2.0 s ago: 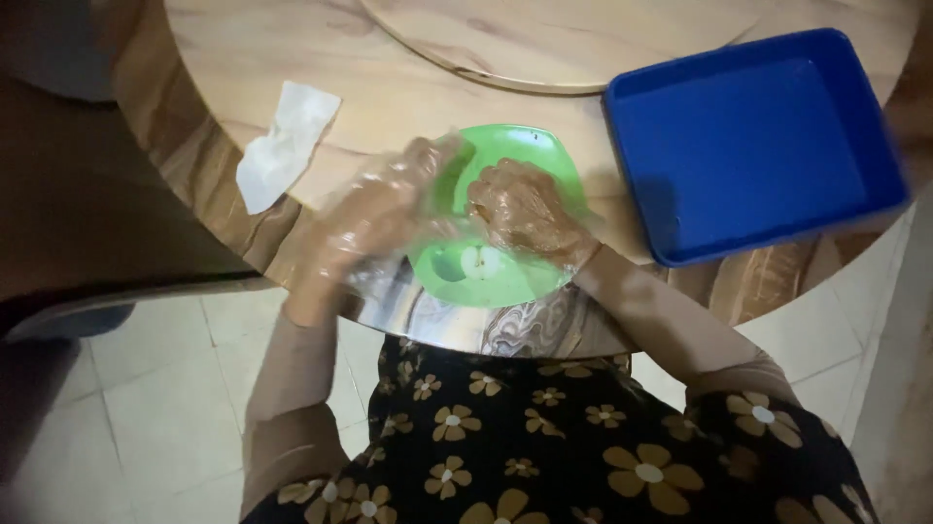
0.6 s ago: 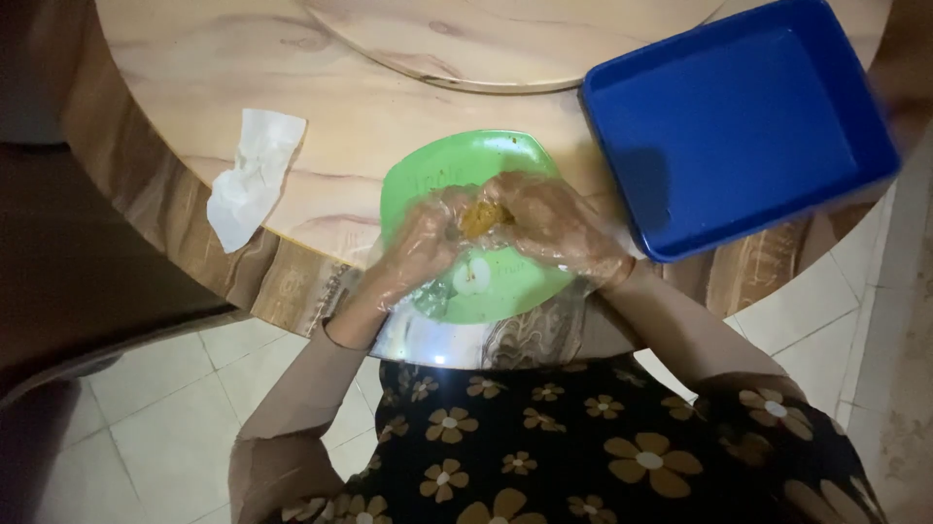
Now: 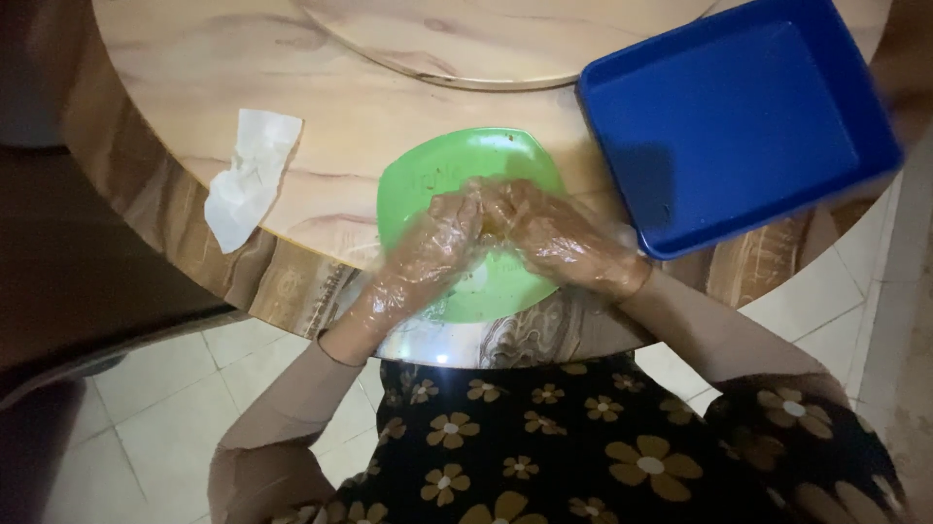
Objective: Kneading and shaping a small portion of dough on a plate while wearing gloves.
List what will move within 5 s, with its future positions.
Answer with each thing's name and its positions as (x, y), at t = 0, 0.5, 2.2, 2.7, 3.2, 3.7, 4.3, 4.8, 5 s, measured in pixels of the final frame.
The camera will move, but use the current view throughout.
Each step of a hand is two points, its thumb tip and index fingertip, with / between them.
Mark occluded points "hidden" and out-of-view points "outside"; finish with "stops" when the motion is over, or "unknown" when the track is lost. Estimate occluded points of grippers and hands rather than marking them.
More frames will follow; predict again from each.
yellow-brown dough lump: (491, 223) (480, 231) (492, 227) (490, 222) (484, 219) (478, 215) (473, 210) (476, 223) (464, 226)
left hand: (472, 243)/(474, 195) (474, 235)/(474, 225) (454, 189)/(505, 179) (469, 193)/(464, 182) (485, 245)/(462, 224) (478, 217)/(466, 223) (465, 220)/(455, 220) (432, 205)/(438, 201) (334, 277)/(438, 239)
right hand: (490, 236)/(470, 190) (507, 243)/(477, 230) (539, 190)/(495, 177) (502, 213)/(487, 219) (509, 230)/(496, 205) (479, 219)/(474, 203) (493, 220)/(470, 182) (496, 214)/(514, 244) (479, 234)/(482, 255)

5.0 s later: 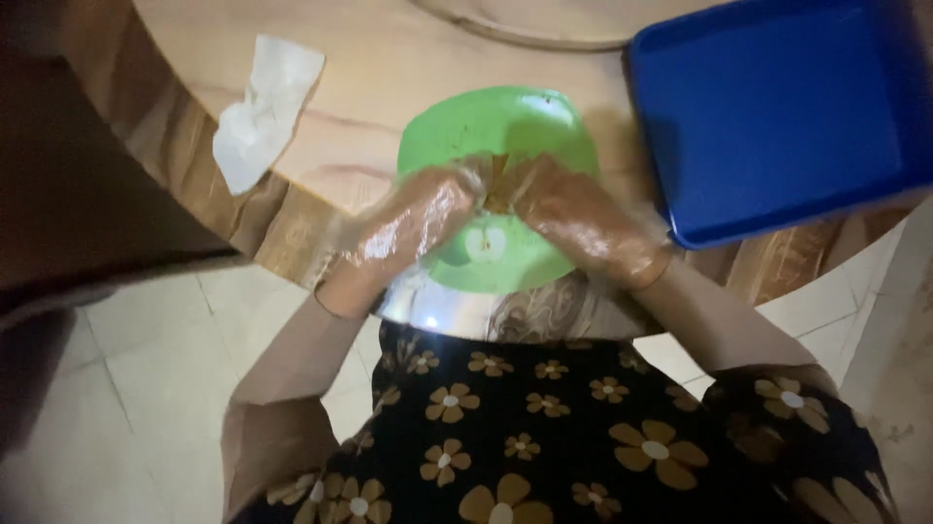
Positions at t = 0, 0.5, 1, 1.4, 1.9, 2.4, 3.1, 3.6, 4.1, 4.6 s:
yellow-brown dough lump: (496, 185) (516, 180) (504, 169) (507, 180) (510, 182) (513, 199) (503, 186) (492, 195) (508, 196) (493, 176)
left hand: (359, 225)/(472, 195) (507, 202)/(490, 181) (501, 184)/(482, 186) (490, 190)/(483, 188) (474, 222)/(472, 192) (502, 228)/(503, 200) (498, 201)/(502, 196) (486, 229)/(491, 184) (494, 224)/(483, 216) (465, 176)/(472, 189)
right hand: (505, 197)/(507, 219) (519, 183)/(521, 172) (505, 195)/(520, 174) (520, 163)/(533, 166) (533, 205)/(544, 173) (499, 220)/(487, 188) (507, 176)/(502, 189) (515, 199)/(497, 164) (504, 225)/(491, 190) (498, 169)/(499, 160)

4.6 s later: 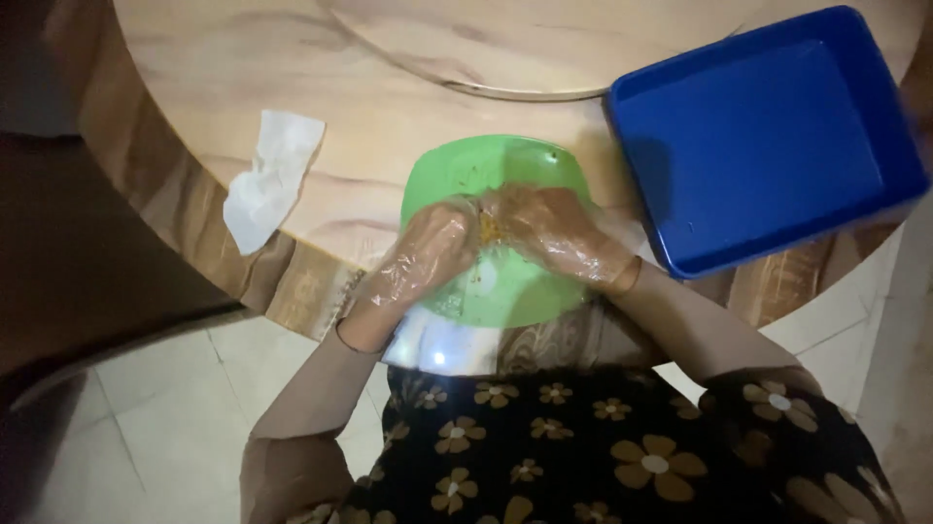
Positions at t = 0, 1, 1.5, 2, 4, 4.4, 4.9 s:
left hand: (463, 228)/(470, 239) (460, 225)/(474, 250) (471, 271)/(447, 255) (476, 256)/(446, 255) (386, 128)/(408, 100) (418, 122)/(400, 85) (474, 162)/(473, 136)
right hand: (493, 223)/(494, 212) (488, 225)/(489, 231) (537, 266)/(485, 197) (514, 227)/(500, 212) (440, 271)/(431, 286) (450, 305)/(415, 262) (479, 235)/(491, 220)

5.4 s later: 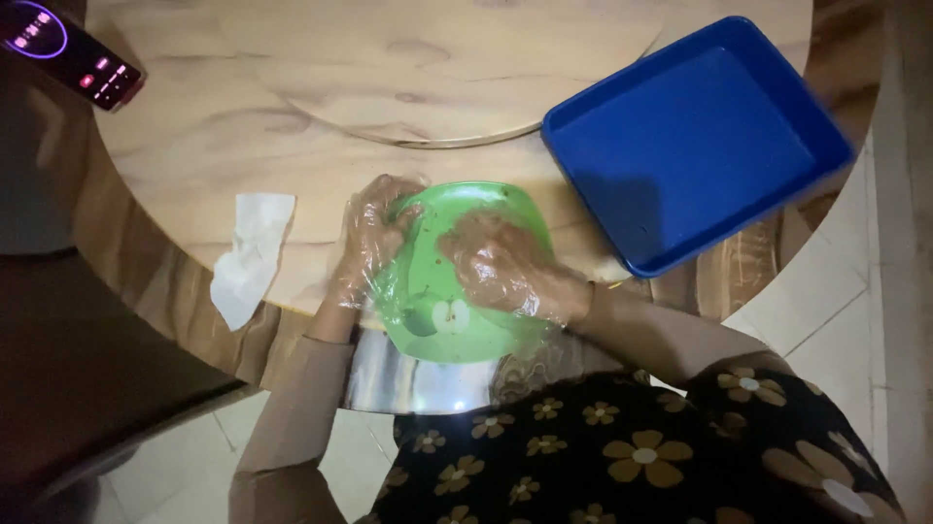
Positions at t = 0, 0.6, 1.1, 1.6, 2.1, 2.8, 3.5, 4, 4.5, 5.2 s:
yellow-brown dough lump: hidden hidden (480, 276) (472, 255) (481, 271) (473, 262) hidden hidden hidden hidden
right hand: (447, 266)/(434, 242) (443, 269)/(453, 257) (448, 286)/(461, 281) (447, 267)/(439, 257) (457, 284)/(464, 253) (445, 214)/(458, 248) (446, 291)/(461, 266) (439, 244)/(463, 261) (429, 296)/(412, 302) (424, 316)/(430, 270)

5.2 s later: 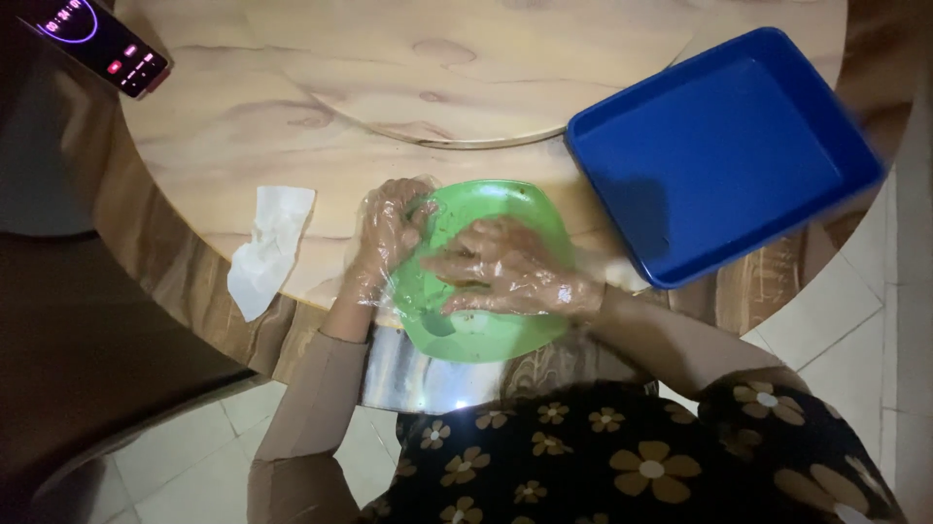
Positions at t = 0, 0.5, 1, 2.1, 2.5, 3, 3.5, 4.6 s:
yellow-brown dough lump: hidden hidden (492, 253) (479, 258) (481, 252) (484, 244) (465, 285) (470, 282)
right hand: (438, 310)/(445, 264) (443, 309)/(438, 292) (464, 274)/(468, 251) (454, 280)/(454, 255) (440, 307)/(451, 282) (450, 250)/(459, 250) (450, 315)/(446, 268) (441, 307)/(451, 274)

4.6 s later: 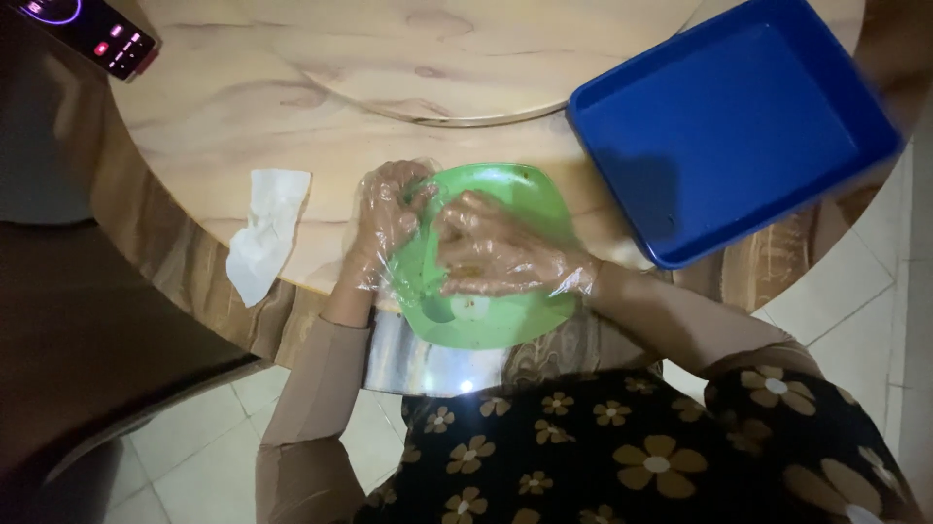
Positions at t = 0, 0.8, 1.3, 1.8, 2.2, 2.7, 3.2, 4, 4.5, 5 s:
yellow-brown dough lump: (466, 268) (481, 265) (473, 257) (466, 251) (470, 241) (461, 281) (469, 232) (468, 274) (494, 262) hidden
right hand: (437, 294)/(447, 260) (461, 242)/(455, 247) (446, 230)/(442, 247) (437, 254)/(451, 252) (449, 279)/(453, 225) (443, 278)/(457, 267) (441, 247)/(463, 243) (458, 226)/(449, 239) (494, 230)/(462, 227) (453, 306)/(472, 264)

